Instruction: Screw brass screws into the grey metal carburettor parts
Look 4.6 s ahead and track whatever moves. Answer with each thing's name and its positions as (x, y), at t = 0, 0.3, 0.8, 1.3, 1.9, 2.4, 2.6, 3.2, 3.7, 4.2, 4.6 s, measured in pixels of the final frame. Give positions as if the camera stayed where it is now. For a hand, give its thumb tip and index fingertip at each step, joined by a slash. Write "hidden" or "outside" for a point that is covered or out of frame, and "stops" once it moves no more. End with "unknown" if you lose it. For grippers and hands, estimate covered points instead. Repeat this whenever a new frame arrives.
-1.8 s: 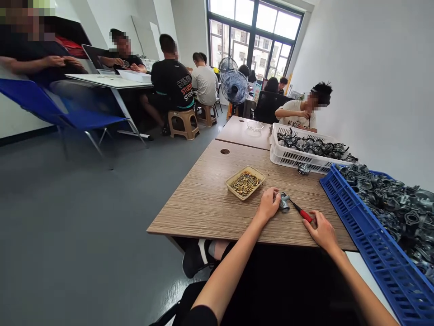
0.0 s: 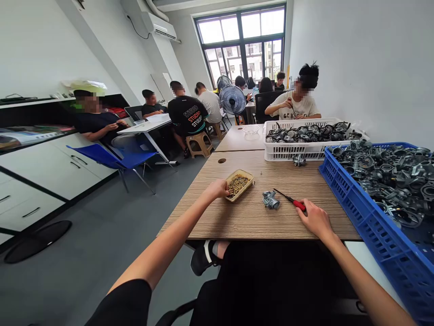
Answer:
red-handled screwdriver: (294, 202) (294, 202) (294, 202) (294, 202) (294, 202) (293, 202) (293, 202) (296, 199) (304, 192) (307, 190) (302, 193)
left hand: (227, 195)/(225, 195) (225, 193)/(226, 194) (233, 184)/(236, 184) (265, 198)/(267, 198) (265, 199)/(267, 199) (265, 197)/(268, 198) (265, 197)/(267, 198) (273, 200)/(273, 198) (276, 198)/(272, 190) stops
right hand: (298, 207)/(300, 205) (298, 207)/(300, 205) (299, 208)/(300, 206) (298, 207)/(299, 205) (298, 208)/(299, 205) (299, 207)/(299, 205) (298, 207)/(299, 206) (300, 205)/(301, 206) (310, 192)/(308, 196) (316, 188)/(314, 187) (310, 192)/(307, 190)

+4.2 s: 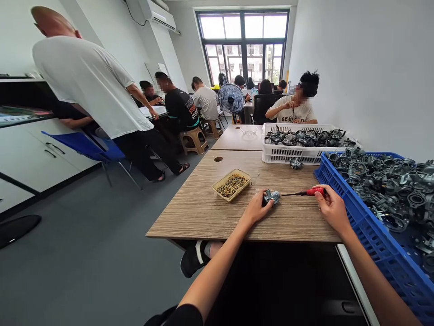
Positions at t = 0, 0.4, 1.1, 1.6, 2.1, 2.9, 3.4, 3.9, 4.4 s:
red-handled screwdriver: (305, 193) (301, 196) (298, 195) (296, 197) (290, 199) (290, 200) (291, 201) (288, 202) (287, 203)
right hand: (314, 192)/(312, 191) (309, 195)/(305, 193) (310, 198)/(300, 193) (309, 200)/(298, 193) (312, 208)/(293, 198) (301, 205)/(293, 198) (298, 204)/(294, 199) (295, 207)/(290, 202) (293, 208)/(289, 202)

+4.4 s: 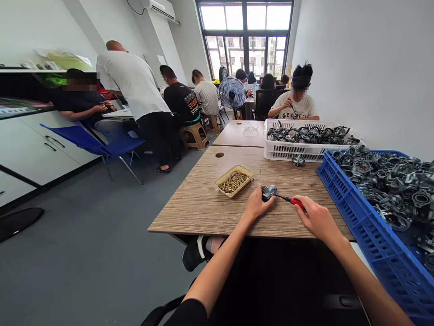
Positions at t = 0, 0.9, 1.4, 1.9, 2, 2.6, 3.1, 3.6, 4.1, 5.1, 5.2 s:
left hand: (273, 196)/(267, 191) (271, 195)/(266, 191) (271, 195)/(266, 191) (271, 195)/(266, 190) (272, 196)/(266, 191) (273, 198)/(266, 191) (270, 194)/(263, 188) (270, 197)/(263, 189) (260, 186)/(260, 193) (263, 191)/(264, 186) (263, 190)/(264, 186)
right hand: (296, 205)/(292, 200) (305, 200)/(300, 193) (305, 199)/(300, 193) (304, 200)/(300, 196) (303, 200)/(300, 198) (300, 205)/(300, 199) (297, 203)/(301, 206) (298, 205)/(301, 209) (299, 206)/(302, 208) (299, 208)/(299, 205) (299, 208)/(299, 205)

